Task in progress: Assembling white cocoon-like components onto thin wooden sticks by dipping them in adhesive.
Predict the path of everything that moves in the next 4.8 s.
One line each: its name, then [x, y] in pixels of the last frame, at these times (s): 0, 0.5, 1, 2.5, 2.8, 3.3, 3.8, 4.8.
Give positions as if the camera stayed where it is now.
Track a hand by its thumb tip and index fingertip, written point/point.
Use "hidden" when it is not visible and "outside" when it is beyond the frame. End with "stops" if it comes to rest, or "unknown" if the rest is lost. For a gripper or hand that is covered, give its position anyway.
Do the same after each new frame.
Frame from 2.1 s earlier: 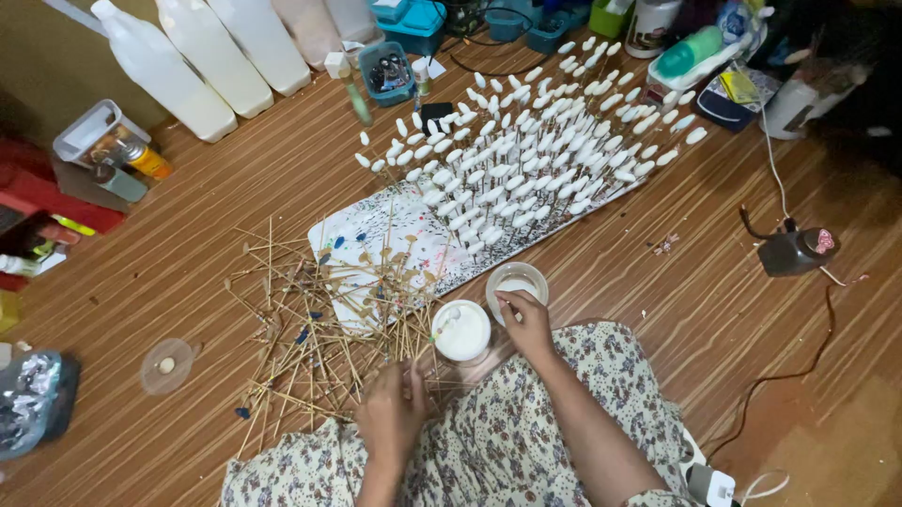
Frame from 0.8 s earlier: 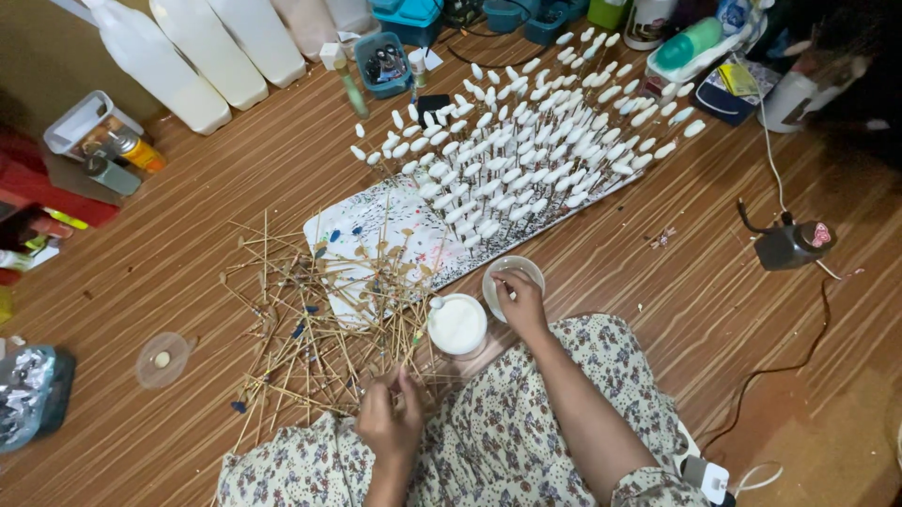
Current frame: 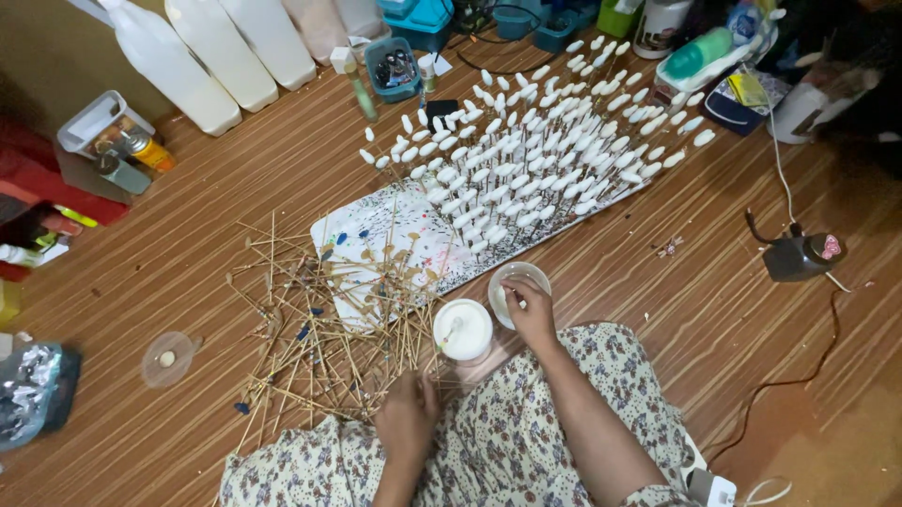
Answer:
wooden stick with green band and oval tip: [438, 351] [438, 349] [435, 342] hidden hidden hidden hidden [483, 310]
short thin wooden pick: [514, 293] [516, 292] [515, 292] [541, 273] [546, 272] stops
left hand: [421, 374]/[422, 384] [416, 376]/[416, 370] [416, 370]/[415, 363] [502, 269]/[506, 275] [512, 277]/[516, 291] [502, 297]/[504, 306] [507, 301]/[508, 308] [474, 326]/[469, 318]
right hand: [507, 295]/[501, 281] [508, 294]/[502, 281] [512, 295]/[503, 282] [544, 282]/[539, 271] [555, 278]/[551, 269] stops

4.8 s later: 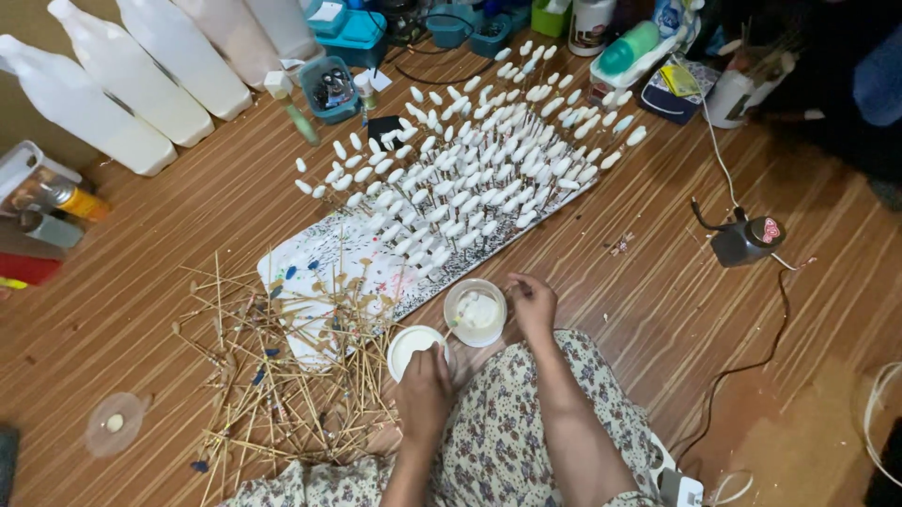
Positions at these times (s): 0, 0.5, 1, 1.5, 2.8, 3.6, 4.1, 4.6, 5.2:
wooden stick with green band and oval tip: [447, 335] [447, 343] [446, 342] [445, 345] [443, 345] [319, 275] [336, 239] [349, 236] [360, 231]
short thin wooden pick: [513, 283] [511, 285] [513, 287] [510, 288] [513, 289] [404, 316] hidden hidden hidden
left hand: [439, 354]/[433, 346] [442, 353]/[436, 347] [440, 358]/[434, 355] [438, 364]/[433, 356] [430, 374]/[433, 362] [329, 270]/[325, 266] [341, 233]/[341, 233] [350, 230]/[353, 235] [360, 233]/[364, 232]
right hand: [514, 287]/[511, 278] [516, 289]/[512, 280] [518, 291]/[513, 280] [517, 290]/[513, 283] [520, 294]/[516, 284] [410, 322]/[401, 310] [375, 325]/[369, 292] [370, 312]/[374, 280] [375, 312]/[377, 280]

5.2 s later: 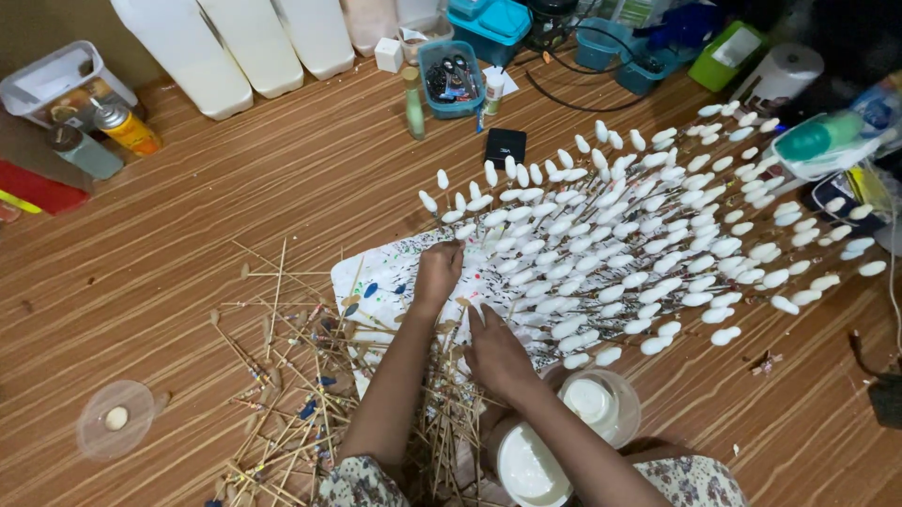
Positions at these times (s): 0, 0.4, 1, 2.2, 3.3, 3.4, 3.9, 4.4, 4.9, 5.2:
wooden stick with orange band and blue tip: hidden hidden hidden [472, 393] [516, 419] [509, 422] [509, 429] [509, 436] [509, 443] [500, 451]
short thin wooden pick: hidden hidden hidden [533, 390] [583, 396] [585, 391] [572, 388] stops
left hand: [462, 249]/[464, 248] [460, 248]/[459, 243] [446, 337]/[439, 309] [466, 387]/[460, 399] [508, 434]/[503, 432] [496, 434]/[495, 428] [525, 408]/[527, 420] [522, 405]/[525, 417] [482, 456]/[481, 445] [480, 469]/[476, 473]
right hand: [470, 349]/[475, 310] [469, 348]/[476, 310] [486, 347]/[484, 324] [537, 405]/[532, 383] [577, 396]/[569, 384] [578, 394]/[572, 380] [567, 394]/[561, 379] [563, 394]/[556, 378] stops

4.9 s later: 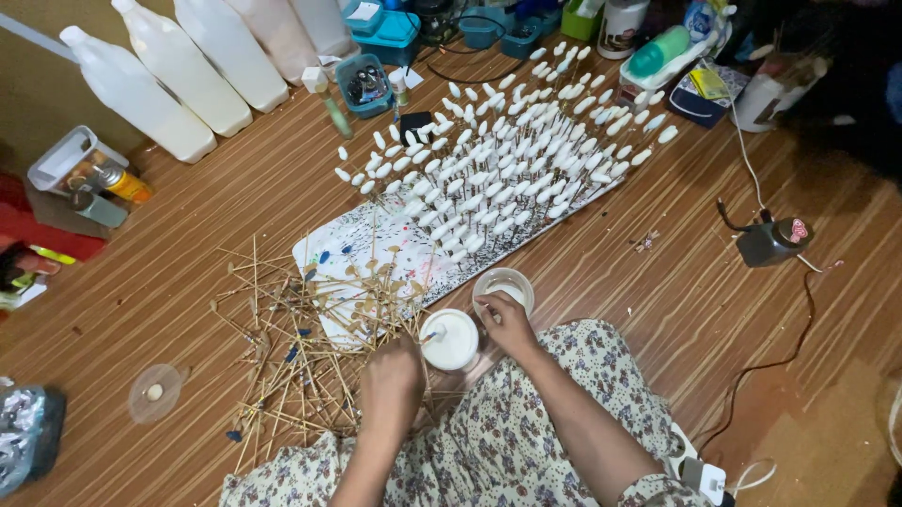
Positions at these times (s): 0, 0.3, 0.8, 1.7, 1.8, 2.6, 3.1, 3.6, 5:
short thin wooden pick: [486, 306] [486, 305] [489, 306] [491, 307] [490, 305] [492, 307] [490, 306] [499, 298] [534, 270]
left hand: [401, 353]/[402, 347] [400, 362]/[400, 367] [417, 365]/[413, 365] [414, 362]/[413, 365] [415, 361]/[413, 360] [405, 361]/[405, 357] [410, 361]/[408, 350] [416, 354]/[414, 345] [508, 272]/[511, 286]
right hand: [484, 312]/[477, 299] [484, 312]/[476, 298] [485, 314]/[477, 300] [487, 312]/[479, 298] [486, 310]/[479, 296] [486, 313]/[479, 299] [486, 311]/[480, 298] [495, 305]/[488, 290] [542, 275]/[539, 265]

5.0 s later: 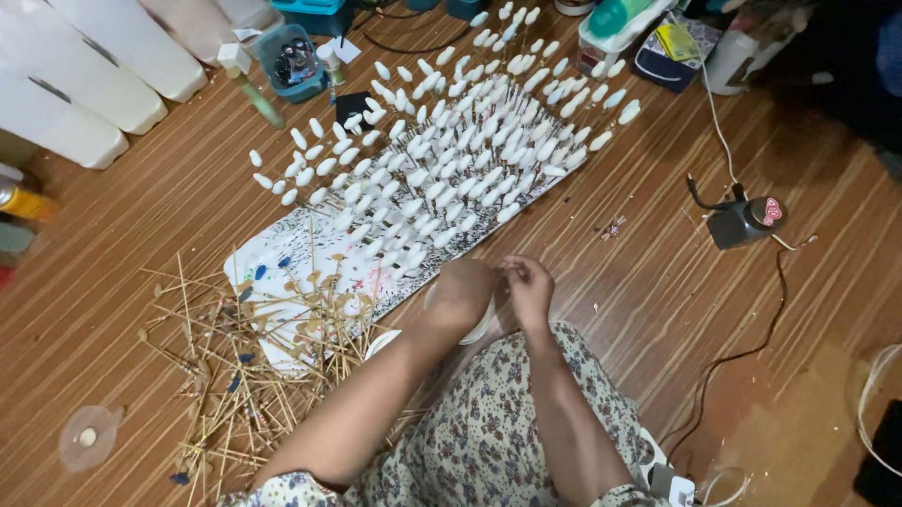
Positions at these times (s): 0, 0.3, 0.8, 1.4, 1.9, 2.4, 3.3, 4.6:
left hand: [474, 276]/[478, 290] [468, 290]/[471, 299] [473, 293]/[477, 302] [450, 306]/[454, 315] [441, 302]/[444, 312] [440, 302]/[442, 311] [425, 339]/[425, 328] [404, 346]/[411, 332]

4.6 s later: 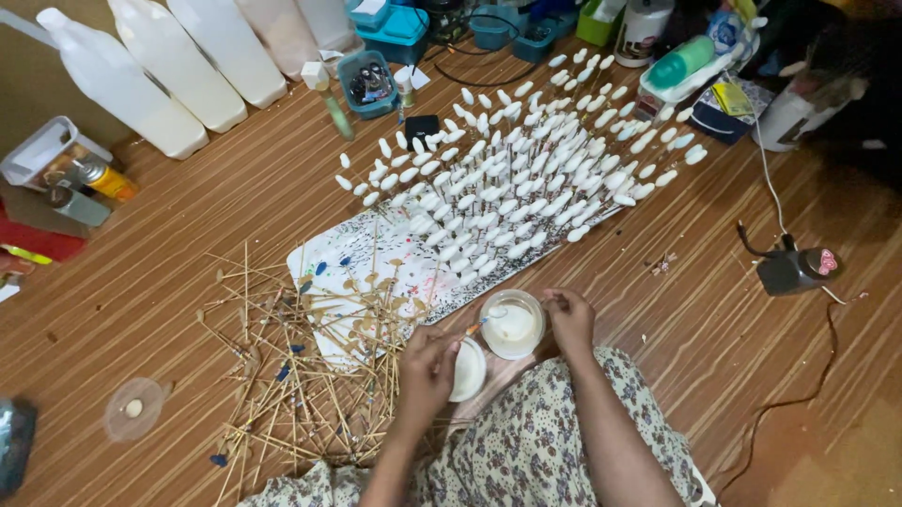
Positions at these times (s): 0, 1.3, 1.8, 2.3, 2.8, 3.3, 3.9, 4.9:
wooden stick with orange band and blue tip: [467, 332] [380, 255] [387, 252] [392, 252] [395, 253] hidden hidden hidden
short thin wooden pick: [547, 297] [414, 299] [415, 299] hidden hidden hidden hidden hidden
left hand: [454, 348]/[462, 335] [386, 249]/[385, 251] [390, 245]/[392, 252] [394, 245]/[397, 248] [396, 247]/[397, 250] [393, 264]/[393, 262] [399, 351]/[393, 331] [371, 336]/[370, 327]
right hand: [551, 302]/[549, 293] [413, 332]/[406, 302] [410, 332]/[409, 297] [413, 334]/[408, 296] [415, 332]/[411, 297] [414, 330]/[411, 299] [434, 337]/[433, 328] [447, 341]/[441, 334]

